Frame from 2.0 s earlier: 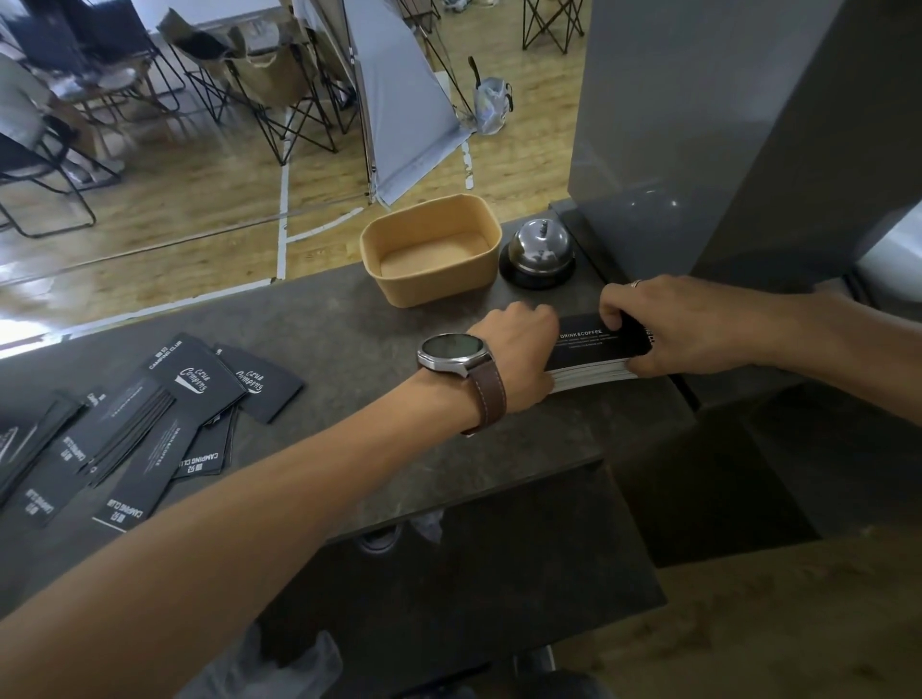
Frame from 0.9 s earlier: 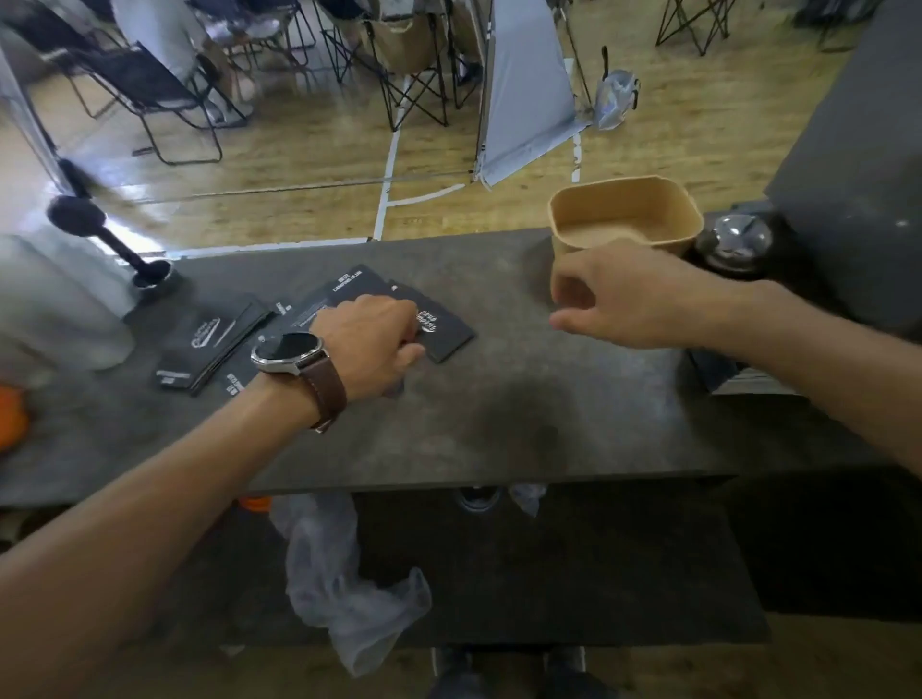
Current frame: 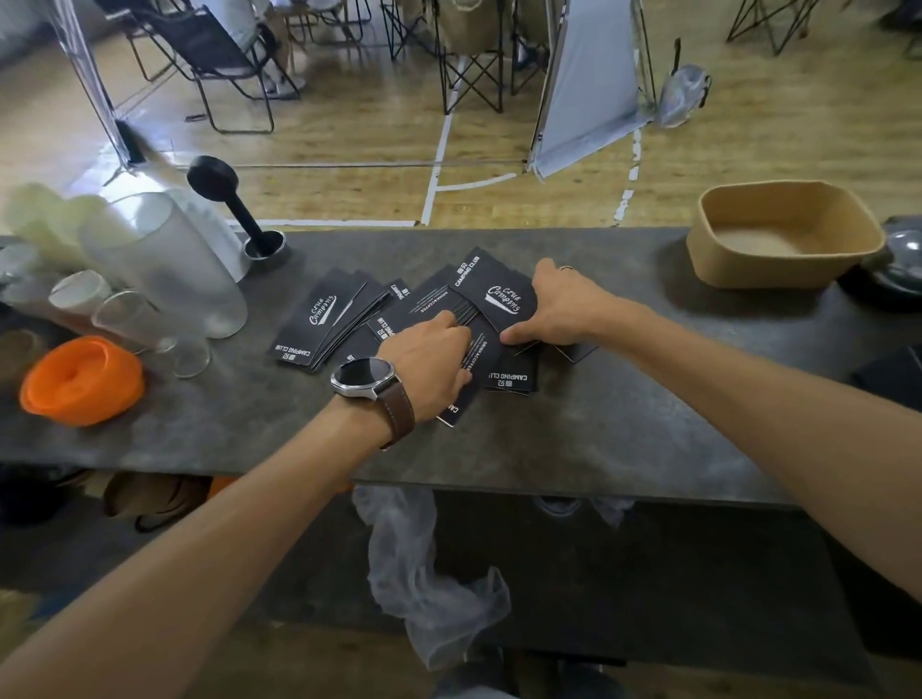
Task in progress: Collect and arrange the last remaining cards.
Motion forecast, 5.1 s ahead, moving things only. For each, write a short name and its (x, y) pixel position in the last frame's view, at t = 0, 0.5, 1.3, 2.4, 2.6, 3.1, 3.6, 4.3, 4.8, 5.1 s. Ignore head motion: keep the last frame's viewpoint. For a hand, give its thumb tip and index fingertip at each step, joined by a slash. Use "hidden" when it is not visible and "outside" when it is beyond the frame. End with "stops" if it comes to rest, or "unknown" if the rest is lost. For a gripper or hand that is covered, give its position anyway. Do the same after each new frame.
bunch of black cards: (497, 293) (617, 357) (654, 360) (650, 359) (650, 359) (676, 348) (690, 335) (654, 347) (647, 362) (653, 362)
black logo card: (576, 350) (576, 350) (549, 321) hidden hidden hidden hidden hidden hidden hidden
few black logo cards: (514, 370) (514, 370) (514, 370) (514, 370) (514, 370) (561, 351) (576, 375) hidden hidden hidden
left hand: (473, 367)/(461, 346) (523, 364)/(513, 320) (541, 320)/(567, 275) (538, 323)/(527, 324) (524, 341)/(504, 309) (564, 351)/(503, 309) (579, 379)/(558, 332) (599, 356)/(596, 299) (612, 362)/(605, 337) (605, 311)/(584, 363)
right hand: (495, 340)/(535, 295) (657, 370)/(659, 346) (693, 383)/(699, 372) (677, 375)/(694, 370) (674, 377)/(691, 371) (695, 368)/(714, 365) (705, 359)/(722, 355) (685, 364)/(701, 359) (672, 382)/(689, 373) (672, 383)/(689, 372)

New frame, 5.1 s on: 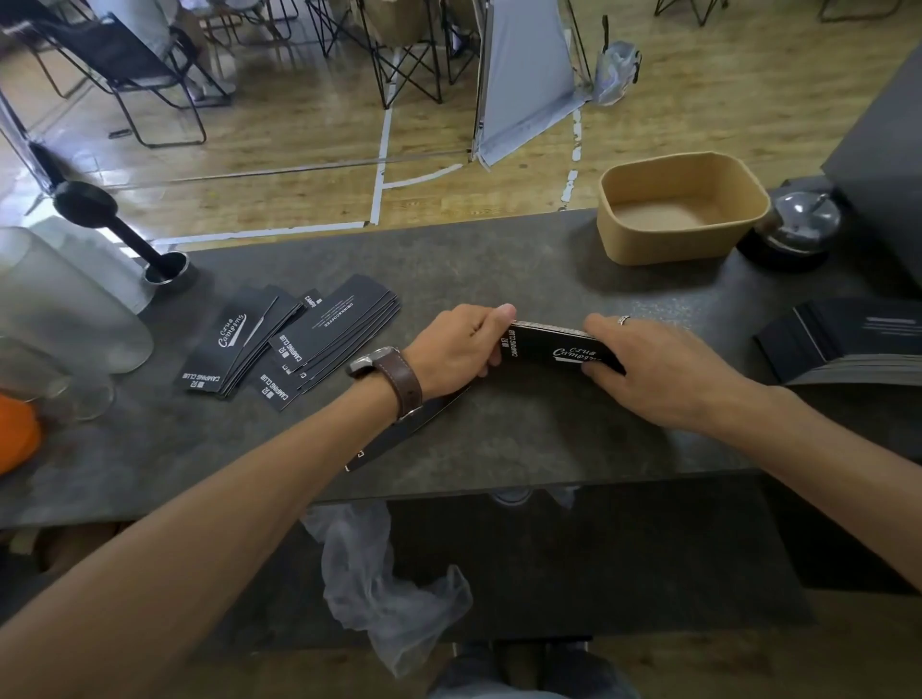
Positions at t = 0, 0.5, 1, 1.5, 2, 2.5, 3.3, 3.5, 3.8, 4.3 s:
black printed card: hidden hidden hidden (492, 321) (425, 288) (451, 360) (527, 335) hidden hidden hidden
left hand: (510, 302)/(496, 357) (519, 307)/(499, 357) (494, 315)/(501, 316) (455, 296)/(458, 297) (355, 291)/(364, 275) (385, 320)/(415, 313) (480, 327)/(468, 338) (510, 335)/(501, 307) (530, 329)/(513, 315) (505, 343)/(494, 317)
right hand: (581, 366)/(594, 354) (583, 360)/(606, 348) (587, 361)/(608, 348) (587, 360)/(609, 348) (589, 356)/(606, 346) (593, 348)/(614, 344) (581, 360)/(606, 349) (592, 359)/(609, 353) (583, 354)/(591, 352) (582, 348)/(592, 336)

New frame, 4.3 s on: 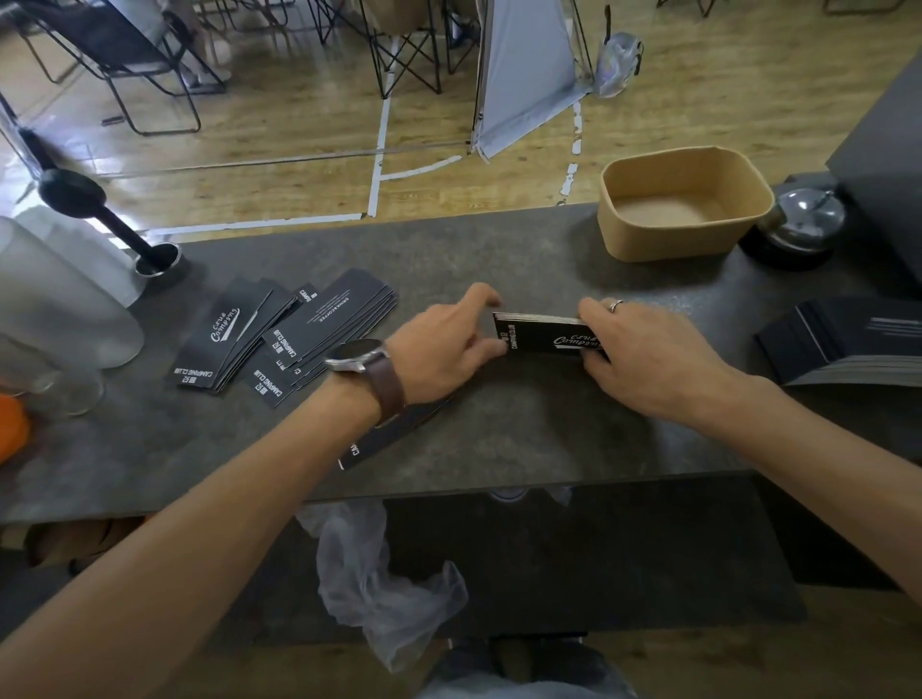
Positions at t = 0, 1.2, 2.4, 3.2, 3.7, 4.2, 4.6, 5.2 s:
bunch of black cards: (555, 336) (556, 332) (490, 351) (489, 350) (491, 350) (495, 354) (485, 347) (485, 345)
few black printed cards: (327, 313) (327, 313) (327, 313) (290, 306) (378, 382) hidden hidden hidden
left hand: (503, 340)/(493, 313) (380, 439)/(368, 389) (392, 341)/(391, 318) (254, 335)/(259, 344) (328, 382)/(334, 378) (458, 367)/(460, 304) (340, 330)/(335, 291) (320, 371)/(300, 331)
right hand: (581, 346)/(592, 334) (579, 346)/(595, 335) (515, 365)/(526, 352) (513, 363)/(525, 349) (515, 362)/(527, 351) (507, 363)/(520, 351) (503, 357)/(521, 346) (503, 351)/(519, 341)

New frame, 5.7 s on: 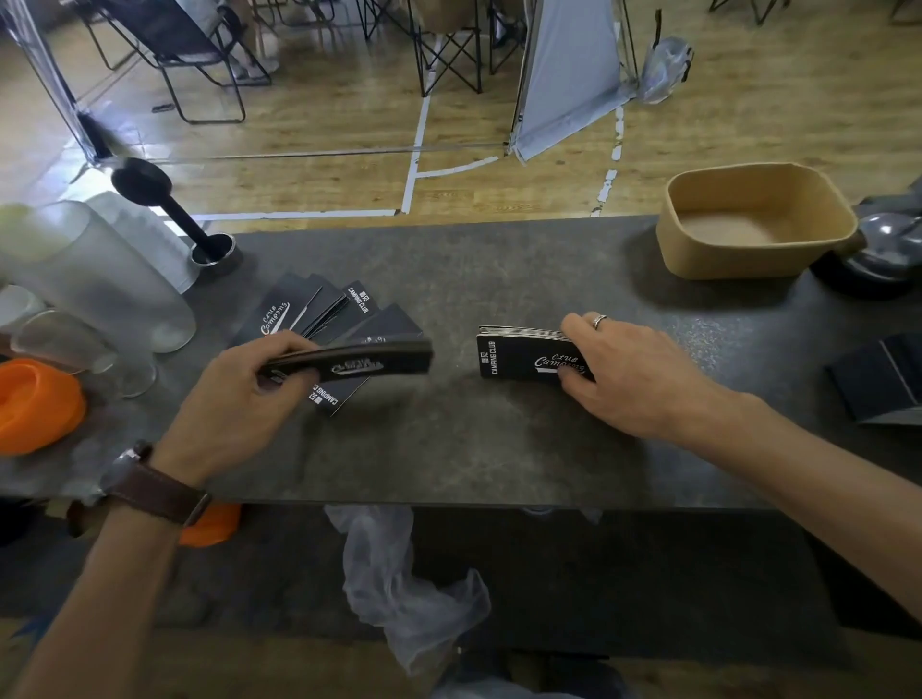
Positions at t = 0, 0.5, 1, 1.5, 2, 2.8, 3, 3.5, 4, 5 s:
bunch of black cards: (539, 355) (535, 369) (539, 362) (558, 359) (569, 368) (558, 370) (555, 370) (554, 371) (564, 370) (633, 362)
black logo card: (377, 329) (377, 329) (377, 329) (377, 329) (377, 329) (360, 363) (367, 364) (554, 417) hidden hidden
left hand: (314, 374)/(324, 364) (502, 377)/(504, 317) (498, 377)/(502, 295) (498, 369)/(507, 351) (499, 379)/(511, 361) (354, 399)/(311, 368) (329, 374)/(322, 357) (485, 365)/(483, 361) (534, 377)/(530, 329) (585, 365)/(561, 347)
right hand: (555, 364)/(574, 352) (553, 386)/(570, 372) (557, 380)/(566, 358) (577, 372)/(586, 355) (588, 385)/(595, 365) (583, 383)/(602, 366) (581, 381)/(599, 364) (578, 404)/(598, 372) (576, 380)/(598, 367) (687, 422)/(678, 321)

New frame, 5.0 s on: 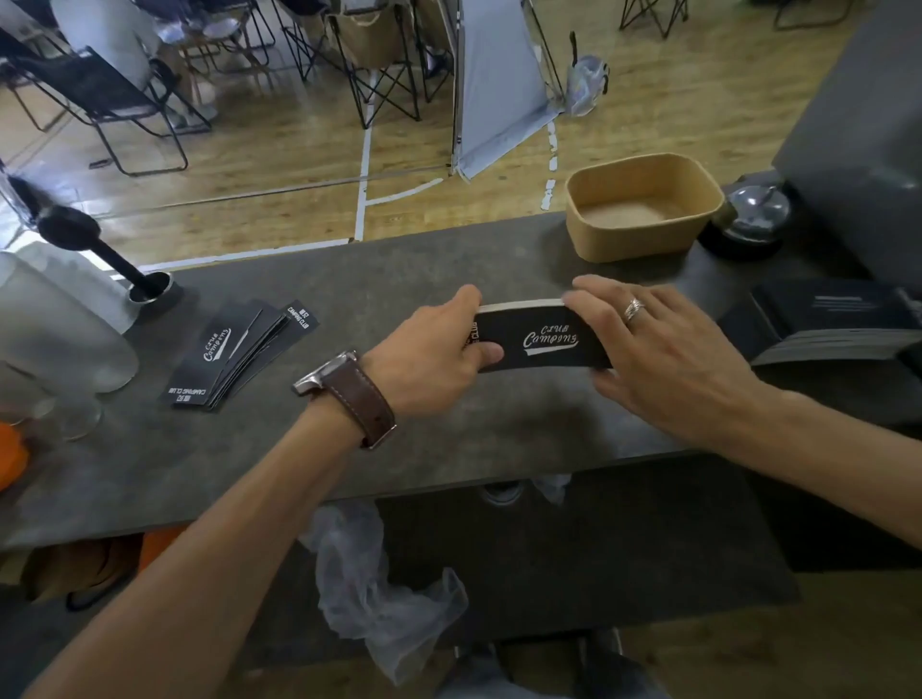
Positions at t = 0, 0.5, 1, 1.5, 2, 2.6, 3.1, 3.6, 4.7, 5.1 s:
bunch of black cards: (542, 334) (890, 248) outside outside outside (912, 212) (886, 274) (873, 290) hidden hidden
left hand: (500, 343)/(476, 329) (843, 295)/(814, 182) (851, 316)/(839, 261) (861, 294)/(831, 264) (897, 308)/(838, 289) (862, 280)/(797, 249) (832, 314)/(813, 279) (823, 330)/(784, 307) (786, 235)/(789, 284) (804, 245)/(794, 295)
right hand: (599, 383)/(572, 292) outside outside outside outside outside (889, 303)/(901, 268) (882, 326)/(892, 287) outside/(903, 304) outside/(880, 288)

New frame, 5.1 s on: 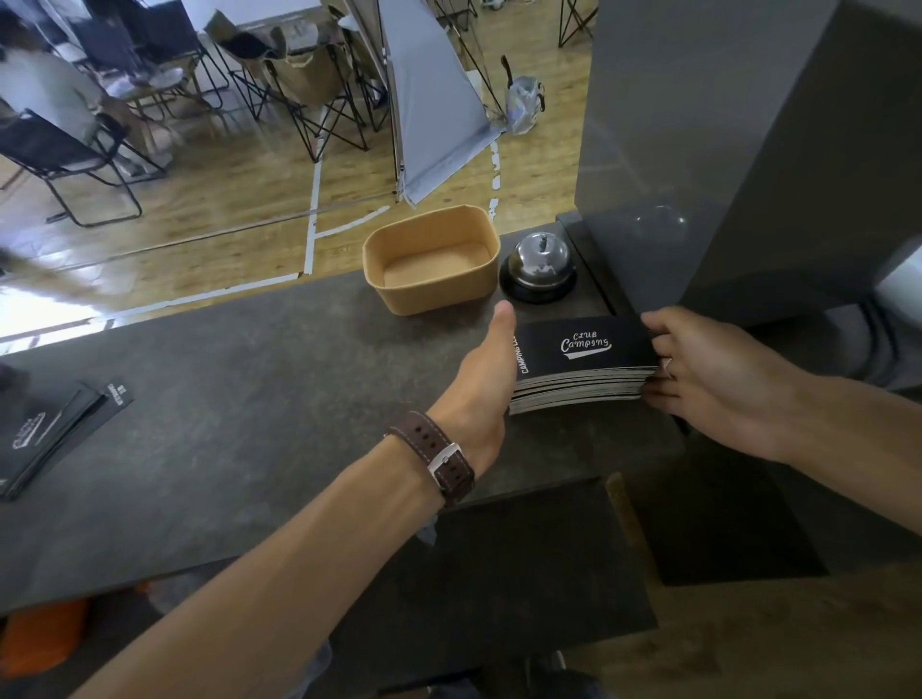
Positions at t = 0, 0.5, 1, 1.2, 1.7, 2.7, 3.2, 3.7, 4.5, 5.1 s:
thick stack of black cards: (581, 362) (582, 361) (570, 360) (507, 356) (467, 354) stops
black logo card: (26, 434) (26, 434) (26, 434) (26, 434) (26, 434) outside (81, 481) (119, 475) (114, 505) (115, 501)
black logo card: hidden hidden hidden hidden hidden hidden outside outside (69, 489) (84, 481)
black logo card: hidden hidden hidden hidden hidden hidden hidden hidden outside (3, 455)
left hand: (512, 306)/(542, 344) (542, 421)/(532, 314) (513, 396)/(523, 327) (460, 394)/(463, 328) (380, 395)/(331, 320) (8, 472)/outside (63, 521)/(65, 463) (17, 483)/outside (78, 512)/(71, 464) outside
right hand: (633, 323)/(610, 335) (618, 410)/(618, 308) (591, 403)/(597, 336) (538, 384)/(537, 326) (444, 369)/(457, 285) (91, 459)/(114, 434) (131, 486)/(118, 436) (152, 480)/(146, 436) (153, 496)/(154, 445) (154, 493)/(162, 431)

